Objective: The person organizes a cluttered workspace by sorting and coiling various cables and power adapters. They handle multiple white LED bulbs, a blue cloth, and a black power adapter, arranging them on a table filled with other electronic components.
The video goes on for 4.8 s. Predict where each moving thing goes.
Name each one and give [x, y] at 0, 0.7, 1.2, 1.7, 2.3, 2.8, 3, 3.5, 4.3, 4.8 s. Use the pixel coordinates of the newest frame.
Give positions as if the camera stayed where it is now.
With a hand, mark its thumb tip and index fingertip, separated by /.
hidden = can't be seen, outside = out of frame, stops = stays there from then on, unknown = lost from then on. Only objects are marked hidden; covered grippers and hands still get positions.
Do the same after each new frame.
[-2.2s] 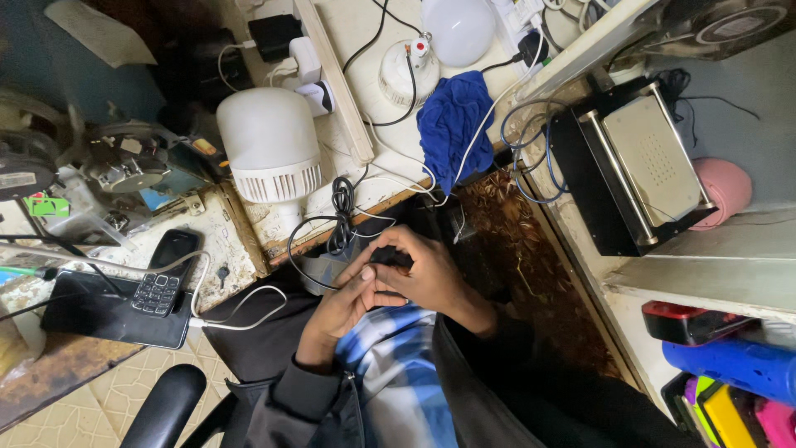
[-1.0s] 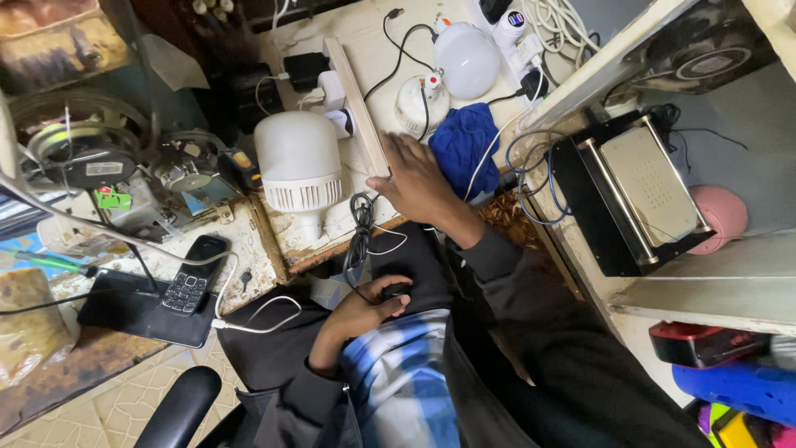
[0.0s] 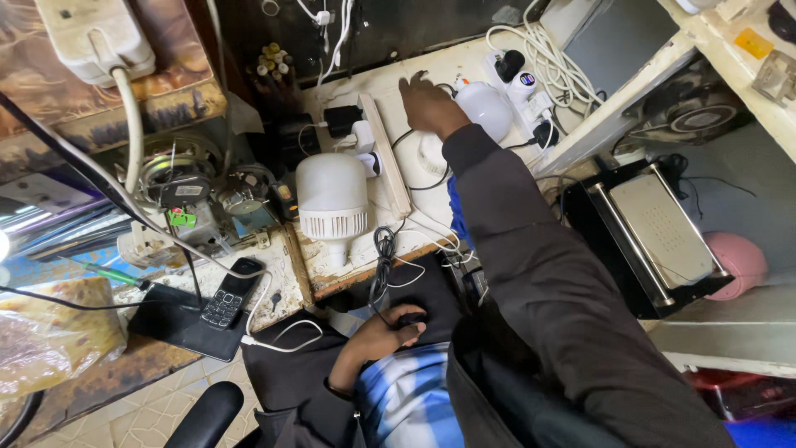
white power strip with chargers: [383, 154] [383, 154] [383, 154] [383, 154] [387, 141] [404, 82] [406, 84] [392, 83] stops
black plug with bundled cord: [382, 269] [384, 268] [386, 269] [385, 267] [389, 241] [459, 117] [446, 127] [431, 95] [433, 124] [426, 103]
black power adapter: [509, 65] [509, 65] [509, 65] [509, 65] [509, 65] [509, 65] [509, 65] [509, 65] [514, 63] [454, 130]
thin black cable: [425, 87] [431, 144] [449, 129] [450, 121] stops
left hand: [423, 332]/[426, 322] [419, 333]/[422, 323] [421, 333]/[423, 319] [425, 334]/[424, 320] [421, 344]/[420, 347] [453, 240]/[458, 250] [447, 185]/[440, 175] [437, 144]/[422, 124] [439, 181]/[422, 169] [407, 167]/[414, 166]
right hand: [414, 118]/[400, 94] [448, 148]/[439, 146] [485, 163]/[478, 159] [502, 208]/[462, 186] [402, 167]/[409, 152] [438, 46]/[438, 53] [432, 39]/[426, 58] [472, 12]/[480, 16] [503, 60]/[493, 56] [446, 138]/[460, 125]

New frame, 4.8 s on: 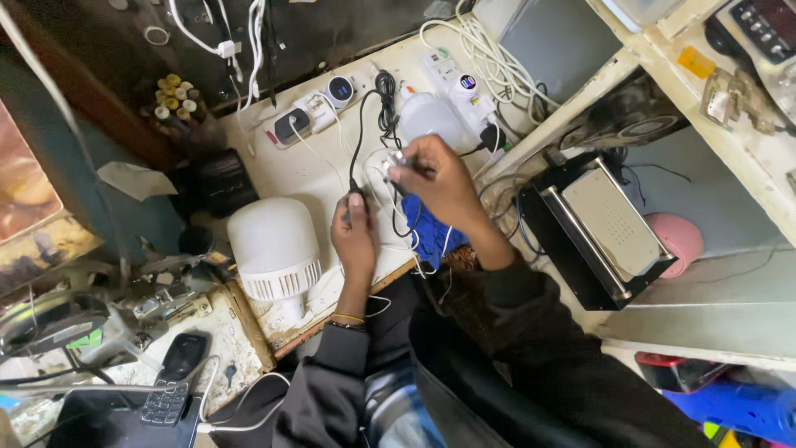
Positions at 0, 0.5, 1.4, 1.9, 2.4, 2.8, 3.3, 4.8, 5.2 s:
black plug with bundled cord: [368, 131] [400, 134] [399, 65] [400, 67] [408, 53] [408, 63] [408, 52] [395, 39] [411, 38]
black power adapter: [403, 162] [381, 189] [357, 279] stops
left hand: [357, 204]/[364, 200] [377, 199]/[383, 186] [369, 269]/[369, 267] [374, 268]/[373, 265] stops
right hand: [397, 179]/[410, 161] [385, 225]/[362, 203] [433, 11]/[461, 6] [437, 50]/[456, 46] [430, 53]/[459, 67] [428, 72]/[461, 71] [430, 66]/[451, 71] [406, 44]/[403, 32] [387, 55]/[379, 42]

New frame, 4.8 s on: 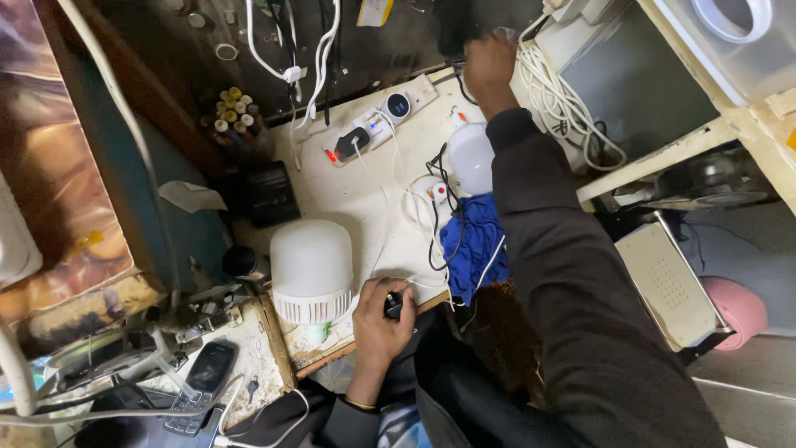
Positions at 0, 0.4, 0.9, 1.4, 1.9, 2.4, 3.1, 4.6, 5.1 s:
white power strip with chargers: [383, 121] [383, 121] [400, 94] [413, 86] [394, 110] [398, 94] stops
black plug with bundled cord: [458, 67] [476, 66] [498, 65] stops
right hand: [465, 68]/[464, 56] [444, 78]/[437, 64] [421, 112]/[419, 80] [426, 104]/[423, 63] [406, 126]/[397, 85] [412, 105]/[413, 60] [411, 150]/[391, 133] [405, 115]/[389, 76] [413, 92]/[402, 78]

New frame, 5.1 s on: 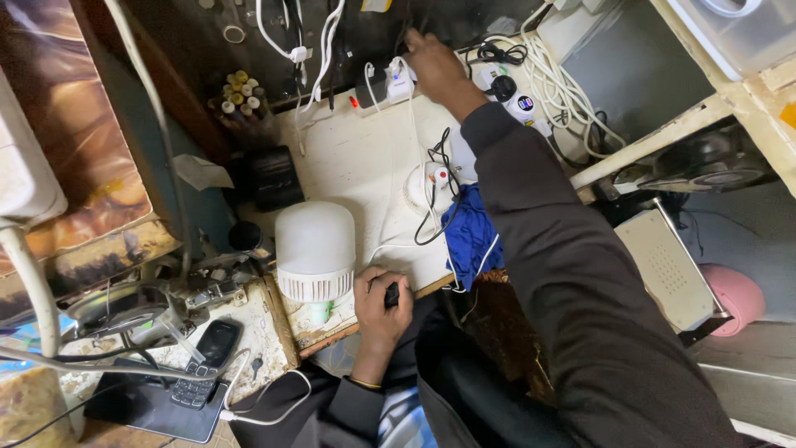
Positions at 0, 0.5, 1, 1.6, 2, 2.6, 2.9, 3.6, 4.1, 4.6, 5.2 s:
black power adapter: [391, 295] [395, 296] [394, 298] [391, 296] [429, 303] [468, 289] [454, 272] [457, 133] [459, 57] [454, 50] [457, 48]
left hand: [404, 284]/[401, 283] [408, 288]/[403, 287] [405, 289]/[403, 289] [402, 291]/[399, 289] [436, 334]/[427, 296] [406, 394]/[418, 375] [384, 384]/[388, 367] [374, 373]/[375, 363] [373, 369]/[372, 358] stops
right hand: [418, 81]/[407, 67] [434, 75]/[409, 62] [406, 82]/[385, 72] [466, 141]/[456, 119] [432, 321]/[433, 286] [495, 290]/[450, 293] [475, 302]/[450, 279] unknown

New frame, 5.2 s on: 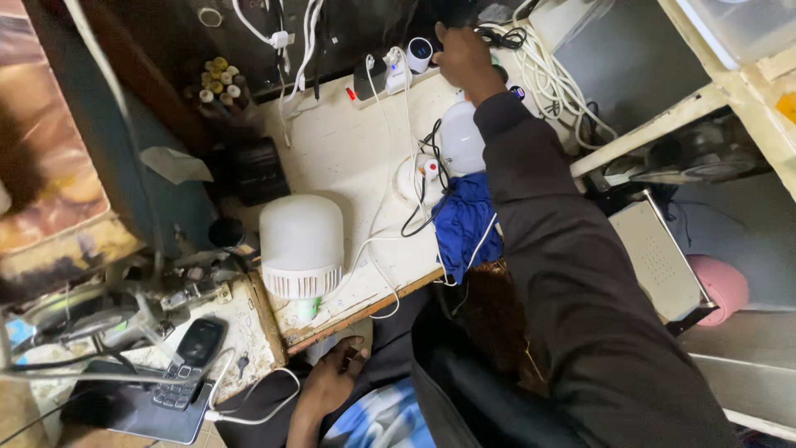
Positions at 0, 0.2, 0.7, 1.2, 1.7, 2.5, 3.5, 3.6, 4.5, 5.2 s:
black power adapter: [445, 32] [449, 47] [462, 105] stops
white bulb housing with black cord: [419, 179] [419, 179] [419, 179] [419, 179] [419, 179] [419, 179] [419, 179] [419, 179] [425, 185] [504, 197]
blue cloth: [465, 221] [465, 221] [465, 221] [477, 221] [476, 235] [500, 345] stops
thin black cable: [432, 141] [432, 141] [432, 141] [432, 141] [432, 141] [429, 145] [430, 135] [422, 149] [443, 246] [443, 246]
left hand: [365, 359]/[363, 350] [363, 361]/[360, 350] [367, 371]/[367, 360] [363, 377]/[363, 364] [365, 378]/[364, 365] [363, 376]/[363, 367] [364, 376]/[363, 364] [364, 376]/[362, 367] [366, 378]/[374, 367] [373, 376]/[380, 362]
right hand: [422, 60]/[428, 21] [432, 61]/[440, 6] [464, 278]/[462, 271] [432, 247]/[471, 207] [449, 232]/[465, 225] [470, 171]/[462, 159] [473, 113]/[467, 114] [501, 101]/[488, 105] [428, 203]/[436, 164] [533, 175]/[544, 160]

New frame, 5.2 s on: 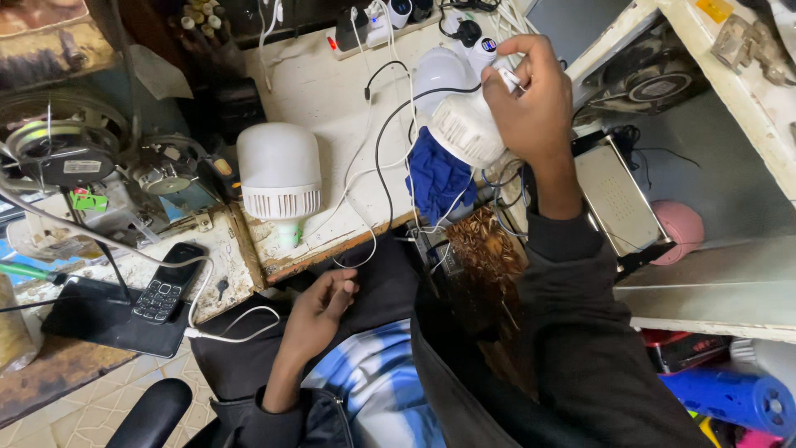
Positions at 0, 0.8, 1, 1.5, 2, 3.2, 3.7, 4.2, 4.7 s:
white bulb housing with black cord: [473, 123] [667, 250] [578, 216] [520, 204] [426, 215] [427, 330] [371, 253] [336, 233] [362, 262]
left hand: [350, 292]/[358, 285] [274, 159]/[336, 173] [207, 147]/[249, 136] [236, 167]/[277, 177] [388, 223]/[415, 217] [421, 301]/[409, 313] [340, 232]/[384, 228] [299, 235]/[324, 201] [349, 261]/[362, 215]
right hand: [492, 81]/[501, 66] outside/[758, 246] [631, 223]/[650, 188] [541, 188]/[553, 171] [464, 222]/[464, 188] [413, 326]/[392, 328] [477, 178]/[463, 167] [414, 287]/[395, 255] [393, 216]/[383, 214]

